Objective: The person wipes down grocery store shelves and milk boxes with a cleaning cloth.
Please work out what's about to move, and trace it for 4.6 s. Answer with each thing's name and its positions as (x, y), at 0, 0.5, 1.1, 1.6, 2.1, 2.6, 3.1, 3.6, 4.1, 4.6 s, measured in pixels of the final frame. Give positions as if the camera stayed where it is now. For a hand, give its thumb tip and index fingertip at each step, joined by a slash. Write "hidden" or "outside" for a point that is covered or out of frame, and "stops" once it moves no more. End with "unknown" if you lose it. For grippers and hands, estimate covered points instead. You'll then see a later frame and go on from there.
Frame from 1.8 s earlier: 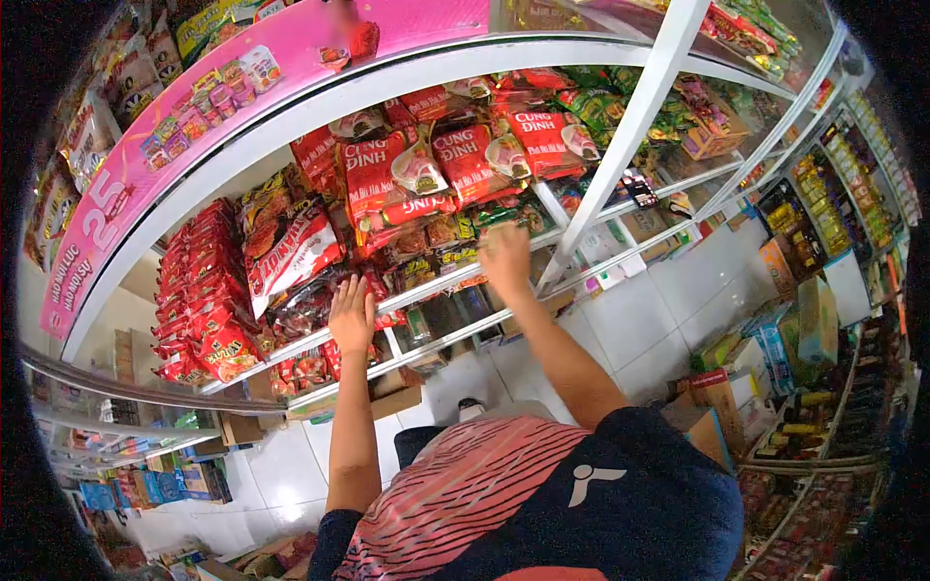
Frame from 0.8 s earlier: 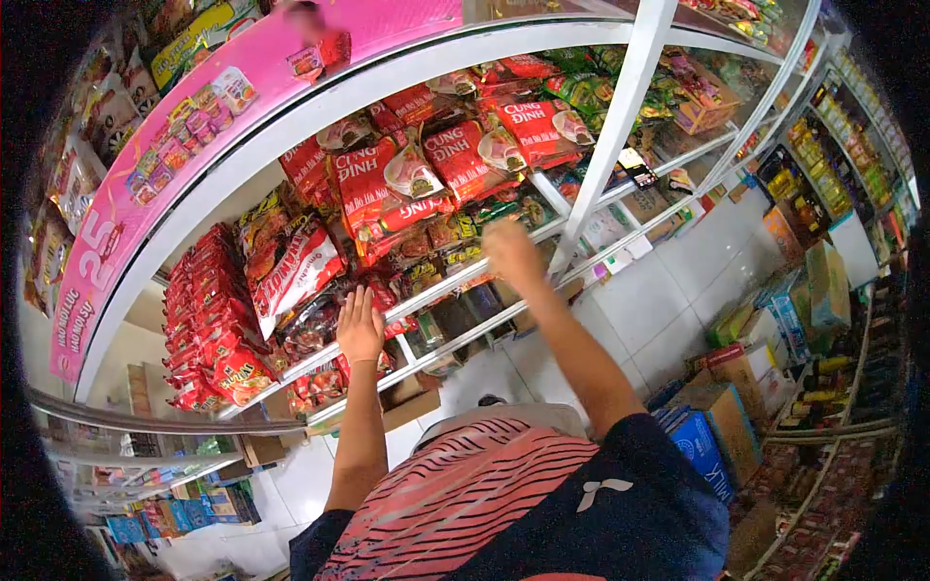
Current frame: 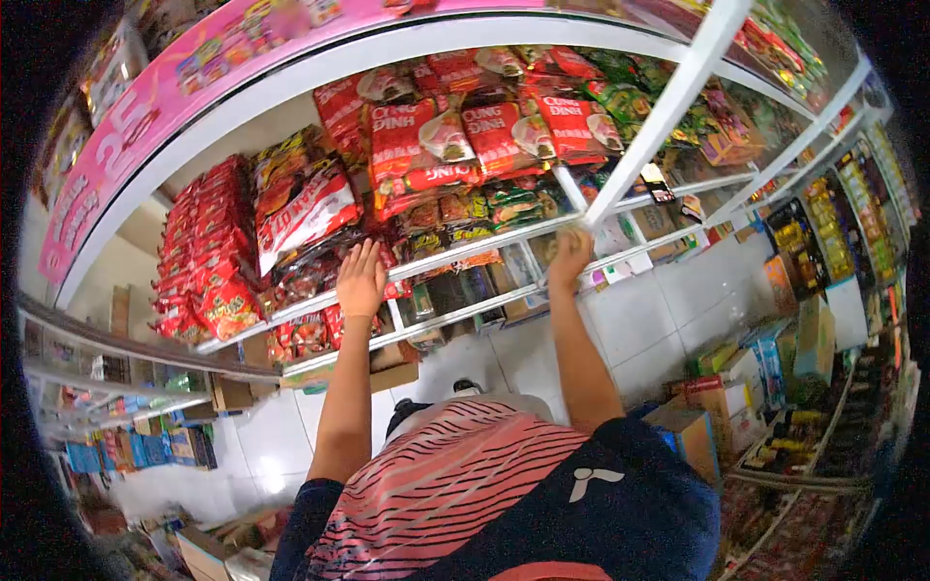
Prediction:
olive green cleaning cloth: (564, 243) (474, 262) (402, 294) (422, 352) (233, 475) outside outside outside outside outside
left hand: (378, 262)/(375, 242) (376, 264)/(374, 243) (379, 267)/(371, 244) (330, 453)/(322, 444) outside outside outside outside outside outside
right hand: (557, 232)/(558, 227) (495, 232)/(484, 236) (399, 256)/(378, 257) (420, 371)/(421, 365) (213, 463)/(223, 480) outside outside unknown

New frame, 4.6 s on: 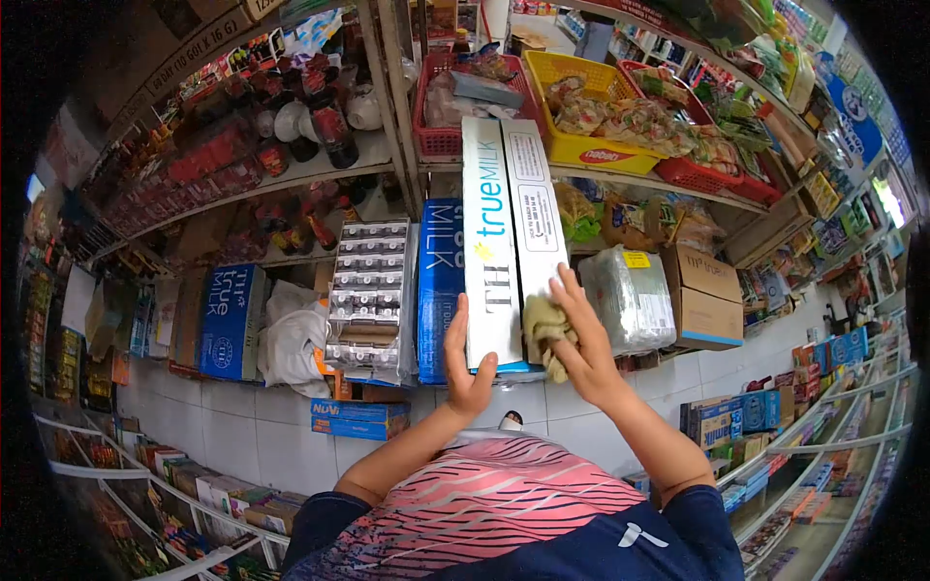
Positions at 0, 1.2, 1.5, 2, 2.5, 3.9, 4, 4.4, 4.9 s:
olive green cleaning cloth: (546, 331) (458, 157) (451, 265) (453, 336) (454, 346) (471, 192) (476, 162) (447, 213) (453, 199)
white and teal TH true MILK carton: (511, 240) (518, 247) (517, 237) (500, 233) (510, 251) (497, 241) (497, 241) (488, 235) (490, 237)
left hand: (491, 353)/(461, 310) (489, 352)/(474, 314) (488, 365)/(460, 313) (482, 367)/(460, 341) (454, 359)/(453, 330) (464, 185)/(461, 174) (461, 146)/(458, 129) (440, 213)/(449, 197) (455, 204)/(455, 185)
right hand: (541, 344)/(537, 286) (454, 161)/(459, 121) (456, 279)/(457, 221) (489, 349)/(474, 298) (470, 330)/(482, 301) (476, 316)/(484, 291) (475, 315)/(485, 292) (471, 316)/(488, 291) (471, 315)/(494, 294)

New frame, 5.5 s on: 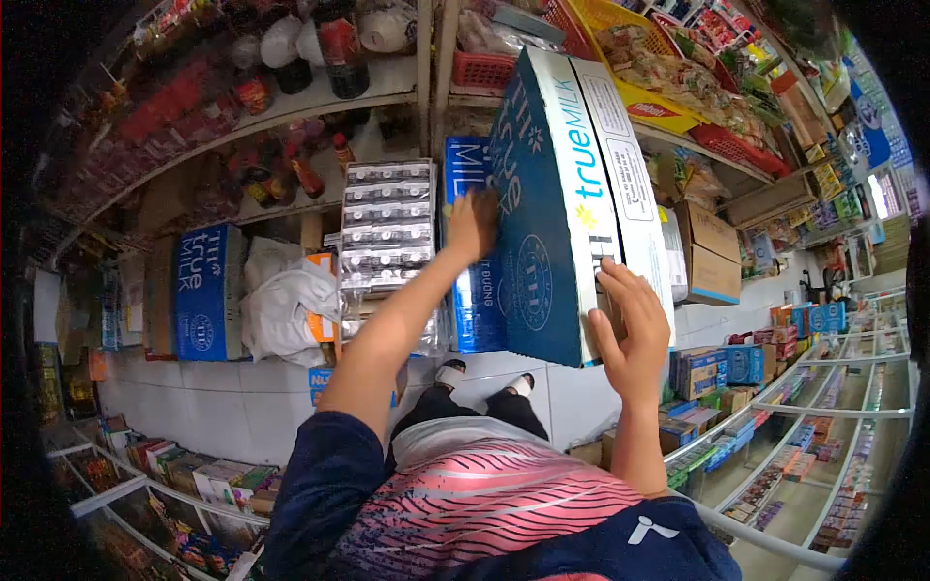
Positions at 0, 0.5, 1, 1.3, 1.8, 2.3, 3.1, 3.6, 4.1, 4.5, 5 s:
olive green cleaning cloth: (487, 208) (491, 324) (584, 416) (722, 361) (586, 302) (582, 233) (553, 141) (574, 250) (635, 389) (642, 407) (700, 390)
white and teal TH true MILK carton: (574, 206) (627, 212) (671, 232) (638, 221) (548, 199) (512, 201) (473, 211) (457, 206) (468, 187) stops
left hand: (493, 226)/(493, 194) (506, 344)/(507, 312) (545, 403)/(535, 386) (728, 386)/(708, 349) (683, 329)/(671, 306) (686, 329)/(667, 308) (683, 328)/(665, 312) (678, 336)/(671, 316) (790, 495)/(799, 487) outside (701, 409)/(715, 380)
right hand: (595, 310)/(607, 280) (598, 342)/(607, 310) (642, 436)/(650, 423) (702, 396)/(728, 356) (589, 296)/(582, 270) (579, 217)/(573, 200) (549, 156)/(547, 139) (578, 261)/(574, 256) (630, 391)/(631, 378) (639, 411)/(639, 395) (702, 381)/(701, 377)

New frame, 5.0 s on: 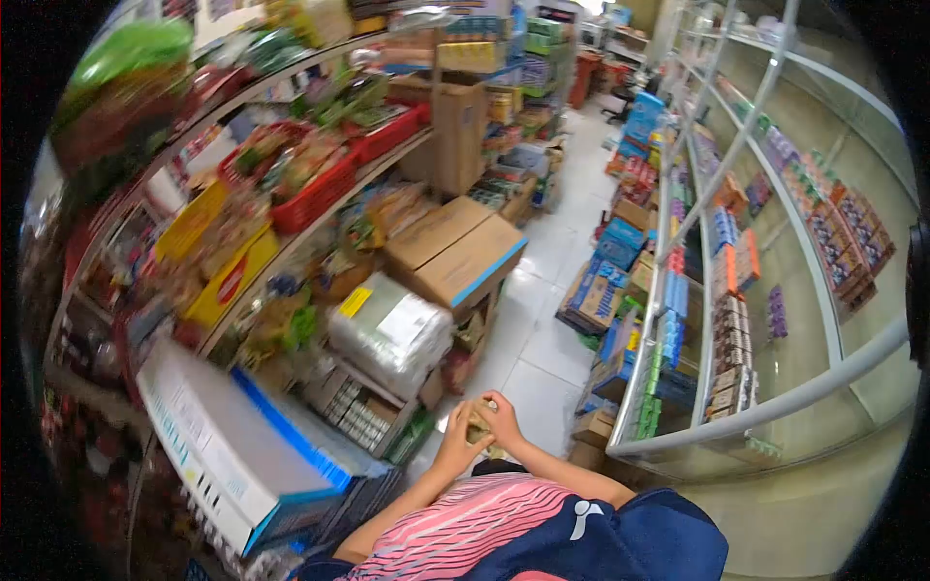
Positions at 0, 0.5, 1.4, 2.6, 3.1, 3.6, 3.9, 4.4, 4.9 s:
olive green cleaning cloth: (478, 418) (568, 325) (575, 199) (593, 110) (621, 96) (629, 94) (643, 91) (652, 95) (656, 97)
left hand: (494, 434)/(479, 399) (567, 335)/(558, 308) (576, 189)/(569, 192) (584, 99)/(581, 102) (625, 89)/(625, 90) (619, 88)/(619, 90) (631, 92)/(632, 93) (639, 90)/(639, 90) (642, 96)/(643, 94)
right hand: (478, 405)/(478, 400) (592, 327)/(585, 320) (595, 198)/(602, 207) (603, 116)/(603, 118) (616, 101)/(616, 101) (631, 93)/(632, 93) (646, 88)/(647, 90) (650, 94)/(655, 94) (652, 97)/(654, 96)

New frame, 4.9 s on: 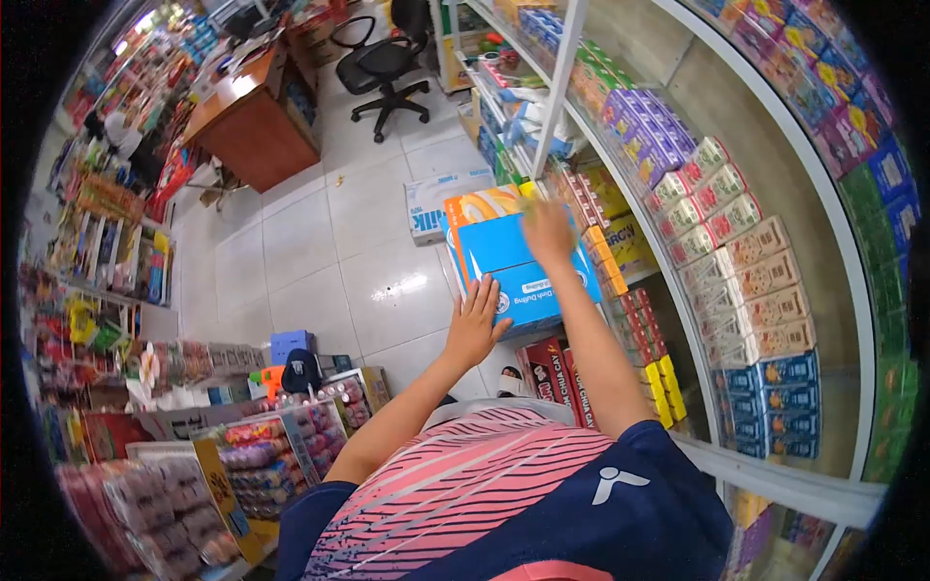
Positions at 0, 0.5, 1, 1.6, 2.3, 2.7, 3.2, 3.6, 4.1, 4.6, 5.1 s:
olive green cleaning cloth: (535, 208) (533, 218) (489, 263) (571, 269) (472, 295) (462, 278) (455, 248) (472, 305) (456, 253) (463, 267) (475, 300)
left hand: (509, 323)/(495, 284) (504, 327)/(491, 286) (497, 332)/(488, 287) (486, 326)/(487, 287) (484, 311)/(465, 281) (464, 286)/(453, 269) (460, 262)/(452, 249) (468, 294)/(469, 293) (452, 261)/(453, 251) (454, 277)/(458, 268) (474, 298)/(474, 294)
right hand: (518, 221)/(523, 204) (512, 226)/(515, 214) (502, 264)/(497, 252) (552, 280)/(564, 260) (485, 294)/(485, 282) (479, 276)/(483, 246) (477, 276)/(482, 245) unknown

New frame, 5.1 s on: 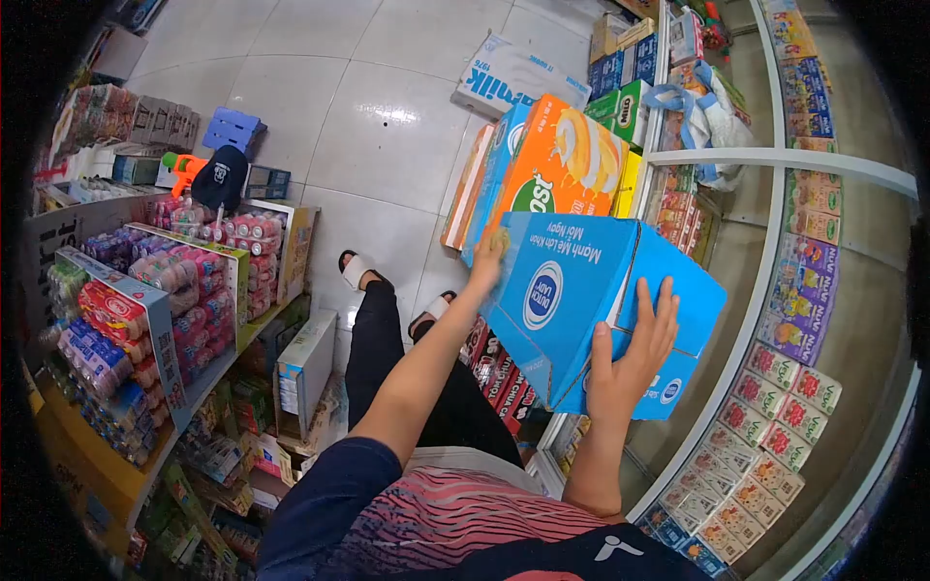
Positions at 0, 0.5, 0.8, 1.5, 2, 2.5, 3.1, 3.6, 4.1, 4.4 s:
olive green cleaning cloth: (498, 243) (526, 218) (527, 225) (507, 249) (530, 249) (574, 323) (492, 292) (610, 307) (512, 247) (553, 196)
left hand: (501, 241)/(501, 232) (524, 229)/(526, 212) (530, 234)/(530, 214) (514, 256)/(509, 237) (528, 265)/(525, 242) (558, 347)/(566, 309) (489, 304)/(488, 286) (592, 332)/(606, 295) (520, 255)/(513, 235) (556, 211)/(553, 185)

